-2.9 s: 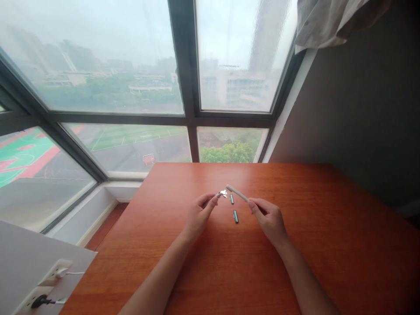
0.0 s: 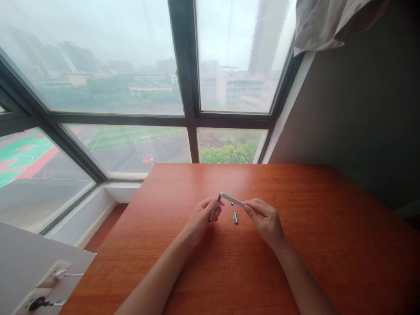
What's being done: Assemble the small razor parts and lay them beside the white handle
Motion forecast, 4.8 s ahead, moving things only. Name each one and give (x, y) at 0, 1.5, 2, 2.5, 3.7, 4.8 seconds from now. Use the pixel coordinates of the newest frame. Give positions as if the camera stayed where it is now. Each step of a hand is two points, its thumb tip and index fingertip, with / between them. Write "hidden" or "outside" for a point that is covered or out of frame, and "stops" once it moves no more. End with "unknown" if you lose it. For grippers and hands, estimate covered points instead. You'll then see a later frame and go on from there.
left hand: (217, 198)/(223, 207) (218, 199)/(224, 206) (217, 197)/(222, 204) (218, 199)/(221, 200) stops
right hand: (246, 208)/(242, 207) (252, 204)/(253, 217) (251, 204)/(251, 214) (250, 204)/(245, 207) (248, 204)/(242, 209) (246, 205)/(240, 212)

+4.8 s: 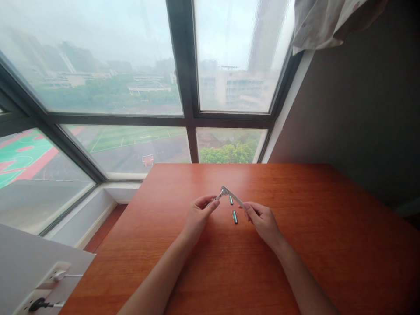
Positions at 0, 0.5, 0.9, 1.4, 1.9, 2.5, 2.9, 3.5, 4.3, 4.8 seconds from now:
white toothbrush: (240, 202) (240, 202) (239, 202) (239, 202) (239, 203) (240, 203) (241, 202) (256, 196) (269, 203) (270, 205)
right hand: (246, 205)/(239, 212) (247, 204)/(244, 217) (245, 207)/(240, 204) (245, 207)/(240, 204) (245, 207)/(239, 205) (246, 206)/(240, 204) (248, 205)/(241, 204) (255, 199)/(255, 205) (271, 207)/(273, 206) (272, 208)/(271, 208)

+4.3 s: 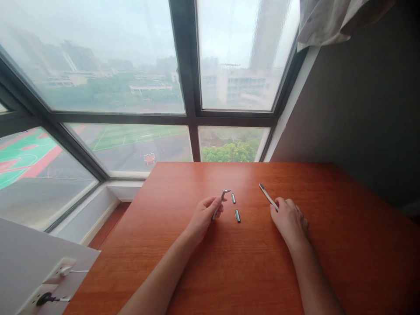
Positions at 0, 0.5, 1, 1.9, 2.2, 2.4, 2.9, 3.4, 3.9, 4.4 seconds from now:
silver and gray razor handle: (219, 205) (219, 204) (217, 204) (217, 202) (217, 202) (217, 202) (218, 203) (223, 208) (226, 212) (227, 213)
black and green razor cartridge: (238, 216) (238, 216) (238, 216) (238, 216) (237, 215) (237, 215) (233, 212) (237, 200) stops
left hand: (221, 198)/(227, 200) (221, 198)/(226, 200) (220, 197)/(225, 200) (218, 197)/(224, 200) (218, 196)/(224, 200) (218, 196)/(224, 201) (218, 196)/(225, 203) (225, 202)/(230, 212) (229, 206)/(233, 216) (230, 207)/(233, 218)
right hand: (273, 206)/(275, 204) (274, 207)/(274, 207) (273, 207)/(273, 208) (241, 222)/(236, 215) (240, 220)/(241, 219) (241, 221)/(240, 219) (236, 217)/(235, 216) (241, 206)/(234, 197) stops

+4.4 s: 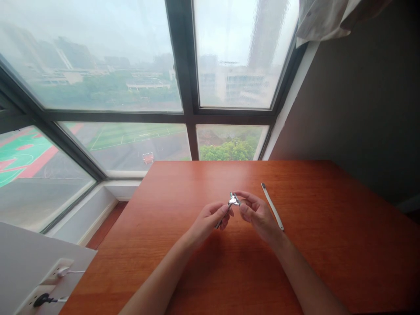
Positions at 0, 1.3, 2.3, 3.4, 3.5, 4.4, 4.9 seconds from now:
right hand: (240, 205)/(233, 195) (239, 211)/(235, 196) (241, 213)/(235, 199) (241, 216)/(237, 201) (241, 217)/(237, 202) (239, 215)/(235, 202) (241, 212)/(236, 199)

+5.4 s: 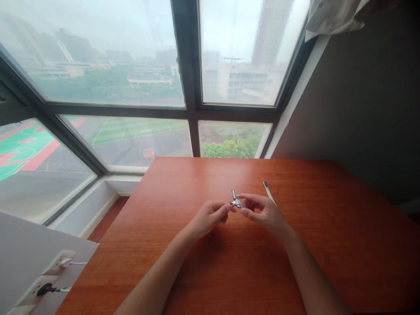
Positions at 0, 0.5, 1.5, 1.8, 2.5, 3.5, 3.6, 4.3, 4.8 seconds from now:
silver and gray razor handle: (231, 206) (231, 204) (231, 203) (223, 204) (220, 204) (228, 211) (227, 211) (228, 209) (230, 207)
black and green razor cartridge: (239, 203) (239, 200) (236, 201) (228, 190) (221, 184) (234, 194) (233, 194) (232, 191) (228, 190)
left hand: (233, 207)/(237, 213) (231, 203)/(235, 214) (229, 203)/(233, 212) (227, 199)/(232, 204) (219, 192)/(225, 201) (230, 200)/(238, 207) (230, 200)/(238, 207) (229, 200)/(235, 201) (230, 200)/(235, 196)
right hand: (242, 210)/(237, 198) (242, 208)/(236, 195) (237, 209)/(235, 196) (234, 207)/(231, 199) (231, 208)/(227, 206) (241, 199)/(238, 198) (241, 199)/(238, 199) (241, 198)/(239, 195) (228, 207)/(226, 207)

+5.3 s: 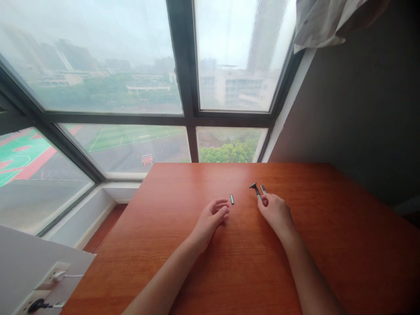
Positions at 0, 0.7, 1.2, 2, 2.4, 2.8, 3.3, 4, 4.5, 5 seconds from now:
black and green razor cartridge: (232, 199) (232, 199) (232, 199) (232, 199) (233, 200) (238, 203) (281, 211) (281, 213) (282, 216) (282, 216)
left hand: (230, 207)/(229, 202) (228, 207)/(229, 204) (228, 208)/(229, 205) (233, 213)/(234, 213) (234, 214)/(234, 214) (232, 217)/(233, 215) (228, 223)/(233, 215) (228, 223)/(233, 215) (230, 221)/(234, 215) (229, 216)/(234, 214)
right hand: (261, 199)/(261, 203) (263, 203)/(263, 205) (264, 203)/(264, 201) (236, 206)/(232, 196) (234, 205)/(233, 203) (240, 207)/(239, 207) (282, 216)/(278, 209) (282, 217)/(275, 208) (279, 210)/(274, 201) (233, 207)/(235, 218)

